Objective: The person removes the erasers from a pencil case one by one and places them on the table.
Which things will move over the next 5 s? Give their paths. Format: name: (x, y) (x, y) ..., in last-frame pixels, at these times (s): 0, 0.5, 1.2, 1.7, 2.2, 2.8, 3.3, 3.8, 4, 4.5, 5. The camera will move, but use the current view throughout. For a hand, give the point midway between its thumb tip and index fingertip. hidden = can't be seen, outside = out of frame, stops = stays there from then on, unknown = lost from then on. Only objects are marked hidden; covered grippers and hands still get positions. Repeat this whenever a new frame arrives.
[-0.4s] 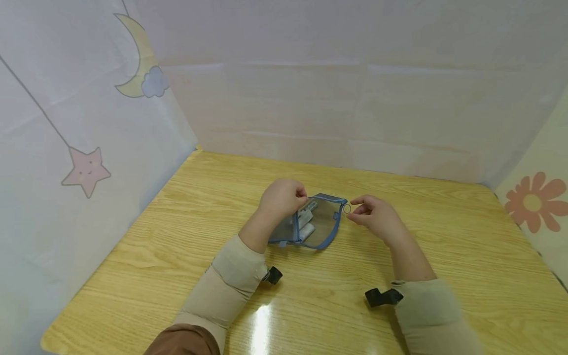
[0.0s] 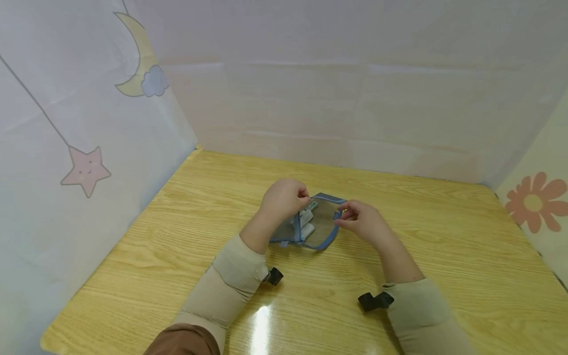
rounded white eraser: (307, 232) (307, 232) (307, 232) (311, 232) (313, 234) (314, 236) (314, 235) (314, 234) (316, 231) (325, 224) (344, 213)
right hand: (342, 216) (327, 226) (319, 230) (319, 232) (319, 234) (322, 238) (323, 238) (324, 235) (327, 232) (339, 224) (359, 213)

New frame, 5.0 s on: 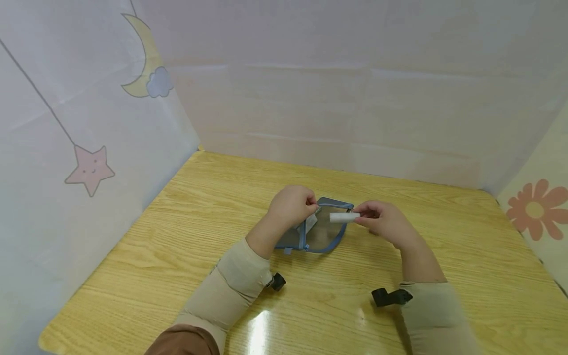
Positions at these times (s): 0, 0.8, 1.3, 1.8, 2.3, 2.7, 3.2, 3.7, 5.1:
rounded white eraser: (344, 217) (377, 211) (385, 215) (384, 218) (386, 220) (387, 221) (387, 222) (386, 222) hidden
right hand: (360, 217) (393, 211) (401, 215) (401, 219) (403, 225) (404, 227) (402, 231) (400, 226) (361, 214)

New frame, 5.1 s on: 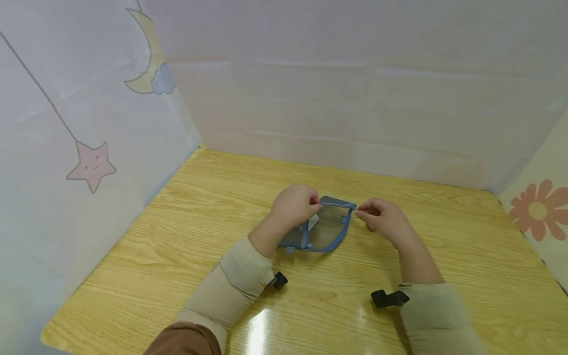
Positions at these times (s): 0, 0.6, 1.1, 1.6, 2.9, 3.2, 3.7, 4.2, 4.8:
rectangular white eraser: (312, 221) (312, 221) (312, 221) (312, 221) (313, 230) (314, 233) (318, 234) (327, 229) (336, 224)
right hand: (363, 213) (341, 219) (329, 222) (323, 222) (319, 230) (322, 232) (328, 234) (340, 228) (350, 222)

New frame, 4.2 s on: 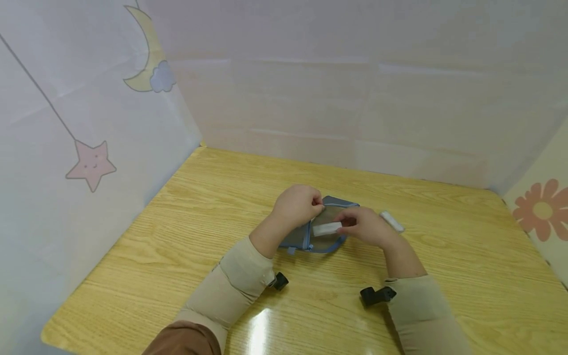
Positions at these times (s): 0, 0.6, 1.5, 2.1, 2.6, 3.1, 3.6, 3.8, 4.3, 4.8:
rectangular white eraser: (328, 229) (337, 224) (355, 214) (363, 214) (364, 217) (365, 218) (371, 223) (372, 228) (373, 233) (373, 233)
right hand: (341, 227) (351, 222) (370, 216) (378, 215) (378, 217) (379, 220) (387, 222) (387, 225) (389, 237) (388, 237)

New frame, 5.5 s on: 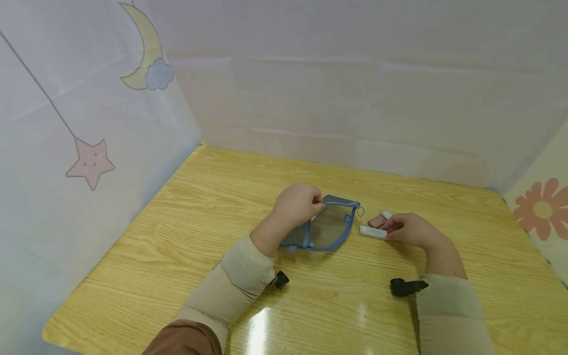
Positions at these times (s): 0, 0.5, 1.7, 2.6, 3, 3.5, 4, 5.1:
right hand: (390, 235) (393, 219) (338, 226) (320, 237) (319, 238) (318, 234) stops

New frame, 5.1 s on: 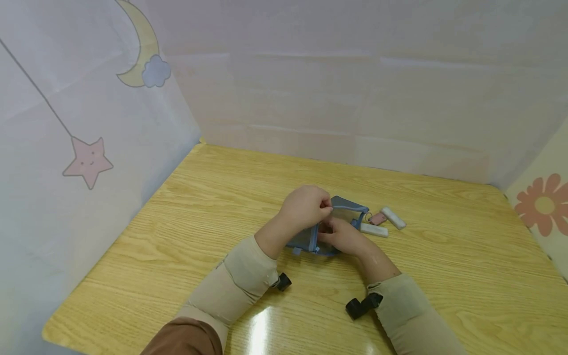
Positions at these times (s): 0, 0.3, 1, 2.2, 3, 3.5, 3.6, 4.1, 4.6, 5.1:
right hand: (318, 230) (318, 228) (317, 228) (320, 229) (327, 222) (325, 225) (325, 225) (323, 226) stops

